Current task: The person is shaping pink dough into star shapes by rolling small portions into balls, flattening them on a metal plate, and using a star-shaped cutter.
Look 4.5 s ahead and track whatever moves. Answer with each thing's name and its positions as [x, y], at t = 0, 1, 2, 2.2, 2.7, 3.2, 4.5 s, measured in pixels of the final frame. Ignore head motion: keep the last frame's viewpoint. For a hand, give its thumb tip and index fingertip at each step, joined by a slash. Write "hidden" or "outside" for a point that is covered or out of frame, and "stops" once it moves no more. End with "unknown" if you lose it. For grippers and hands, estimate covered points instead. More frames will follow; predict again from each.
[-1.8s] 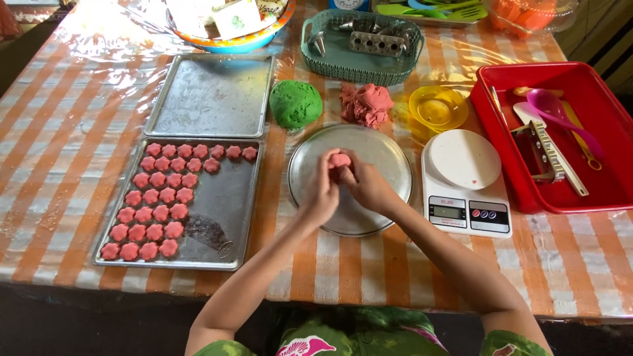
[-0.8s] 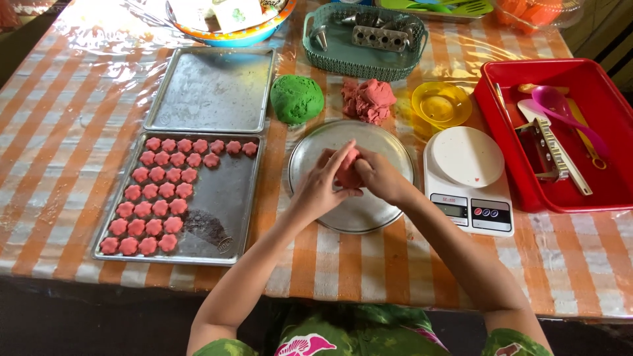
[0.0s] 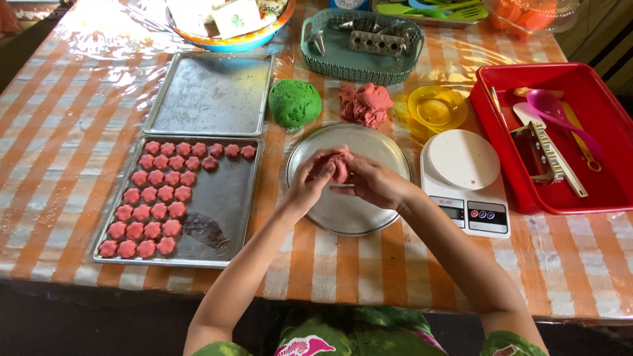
left hand: [338, 160]/[348, 150] [341, 160]/[336, 139] [330, 175]/[338, 150] [339, 182]/[340, 147] [343, 175]/[348, 156] [341, 181]/[344, 152] [341, 177]/[341, 153]
right hand: [346, 155]/[326, 154] [348, 152]/[332, 136] [335, 170]/[332, 147] [342, 171]/[337, 150] [350, 159]/[333, 147] [342, 178]/[339, 140] [349, 173]/[337, 143]

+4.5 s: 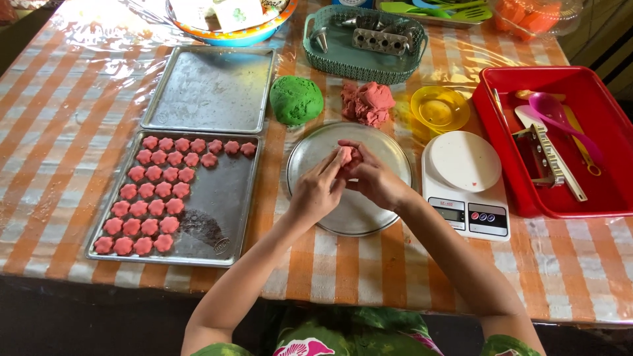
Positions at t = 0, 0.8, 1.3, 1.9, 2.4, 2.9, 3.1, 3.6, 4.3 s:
small portion of pink dough: [346, 158] [352, 157] [346, 168] [338, 164] [352, 163] [343, 168] [339, 165] [342, 171] [333, 165]
left hand: [343, 177]/[345, 153] [343, 169]/[349, 152] [347, 168]/[339, 140] [333, 164]/[335, 150] [339, 170]/[349, 146] [343, 167]/[340, 153] [338, 170]/[338, 158] [336, 169]/[349, 163] [324, 158]/[323, 153]
right hand: [352, 173]/[340, 142] [353, 173]/[339, 141] [354, 167]/[339, 153] [343, 170]/[327, 143] [355, 172]/[344, 143] [352, 166]/[334, 142] [344, 174]/[328, 149] [345, 169]/[331, 153] [343, 186]/[333, 142]

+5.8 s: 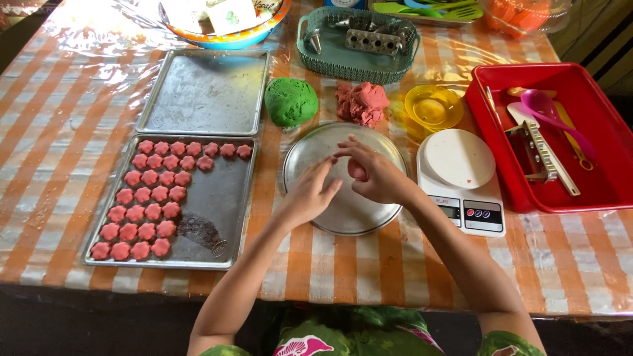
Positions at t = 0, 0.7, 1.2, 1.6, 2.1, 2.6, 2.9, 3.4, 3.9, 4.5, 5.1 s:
small portion of pink dough: [356, 169] hidden hidden [374, 188] [331, 170] [321, 191] [329, 204] [326, 203] [315, 180] [327, 190] [333, 193]
left hand: [345, 181]/[339, 161] [335, 229]/[323, 191] [333, 228]/[320, 193] [336, 230]/[323, 190] [332, 178]/[335, 155] [346, 216]/[344, 183] [351, 225]/[347, 208] [352, 220]/[342, 219] [295, 160]/[313, 163] [324, 167]/[341, 159] [319, 158]/[347, 162]
right hand: [358, 184]/[334, 155] [324, 183]/[319, 151] [303, 177]/[308, 152] [360, 200]/[356, 179] [342, 193]/[338, 146] [325, 199]/[324, 191] [347, 215]/[332, 203] [332, 207]/[332, 204] [319, 202]/[319, 159] [311, 203]/[314, 156] [314, 205]/[323, 179]

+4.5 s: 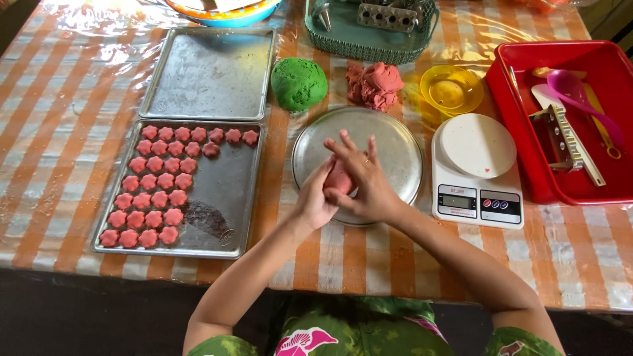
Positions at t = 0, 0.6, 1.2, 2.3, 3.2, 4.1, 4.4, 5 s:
small portion of pink dough: [339, 179] [357, 184] [358, 184] [362, 164] hidden hidden [370, 162] [370, 162]
left hand: [336, 155]/[354, 146] [331, 146]/[361, 150] [328, 149]/[367, 153] [340, 213]/[324, 168] [342, 213]/[324, 168] [337, 213]/[324, 169] [340, 213]/[325, 169] [342, 203]/[326, 164]
right hand: [322, 193]/[326, 143] [325, 194]/[335, 167] [331, 194]/[340, 161] [360, 175]/[353, 132] [326, 161]/[325, 127] [321, 145]/[324, 116] [380, 96]/[366, 93] [543, 151]/[551, 130]

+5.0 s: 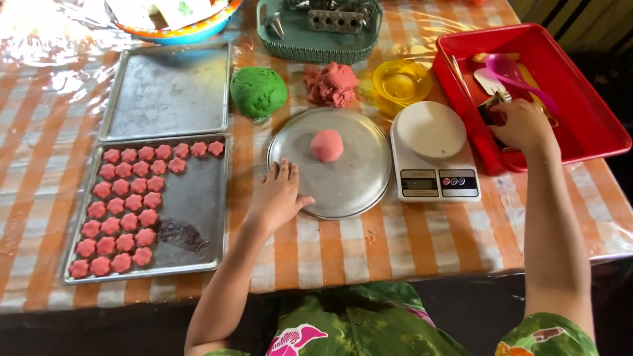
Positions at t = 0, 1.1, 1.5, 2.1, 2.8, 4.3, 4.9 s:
small portion of pink dough: [326, 145] [326, 145] [326, 145] [312, 172] [319, 179] [320, 177] [321, 185]
steel rolling pin: [463, 84] [325, 130] [326, 148] [324, 164] [329, 182] [329, 176] [331, 200]
round metal plate: [329, 162] [330, 163] [328, 181] [327, 189] stops
metal multi-cutter rack: [497, 111] [510, 124] stops
left hand: [313, 199]/[293, 164] [304, 145]/[291, 109] [312, 182]/[292, 128] [300, 233]/[296, 163] [302, 245]/[297, 182] [319, 247]/[301, 172] [322, 268]/[304, 206]
right hand: [488, 127]/[493, 108] [345, 134]/[357, 131] [353, 161]/[355, 144] [359, 240]/[349, 159] [363, 233]/[359, 174] [341, 213]/[346, 156] [353, 243]/[351, 194]

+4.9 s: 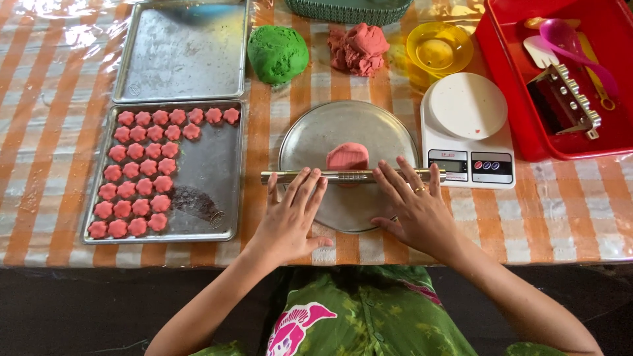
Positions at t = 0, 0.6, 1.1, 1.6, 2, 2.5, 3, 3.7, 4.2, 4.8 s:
small portion of pink dough: [348, 162] [347, 155] [347, 153] [350, 155] [352, 157] [353, 163] [354, 158] [345, 159] [343, 139] [343, 137]
steel rolling pin: [353, 177] [351, 152] [350, 136] [353, 165] [354, 183] [363, 207] [362, 210] [358, 173] [357, 137] [356, 117]
round metal plate: [348, 166] [350, 166] [349, 169] [350, 166] [350, 166] [350, 166] [350, 166] [350, 166] [349, 143] [347, 140]
left hand: [338, 246]/[323, 182] [347, 182]/[324, 132] [340, 126]/[327, 102] [343, 221]/[331, 158] [346, 246]/[333, 189] [362, 159]/[361, 134] [345, 195]/[344, 184] [346, 170]/[328, 134] [329, 110]/[321, 75] [312, 57]/[317, 36]
right hand: [372, 223]/[374, 172] [364, 148]/[365, 122] [355, 121]/[358, 90] [364, 193]/[367, 150] [385, 207]/[371, 178] [385, 208]/[371, 189] [383, 212]/[373, 198] [367, 178]/[368, 152] [347, 123]/[356, 82] [360, 60]/[374, 36]

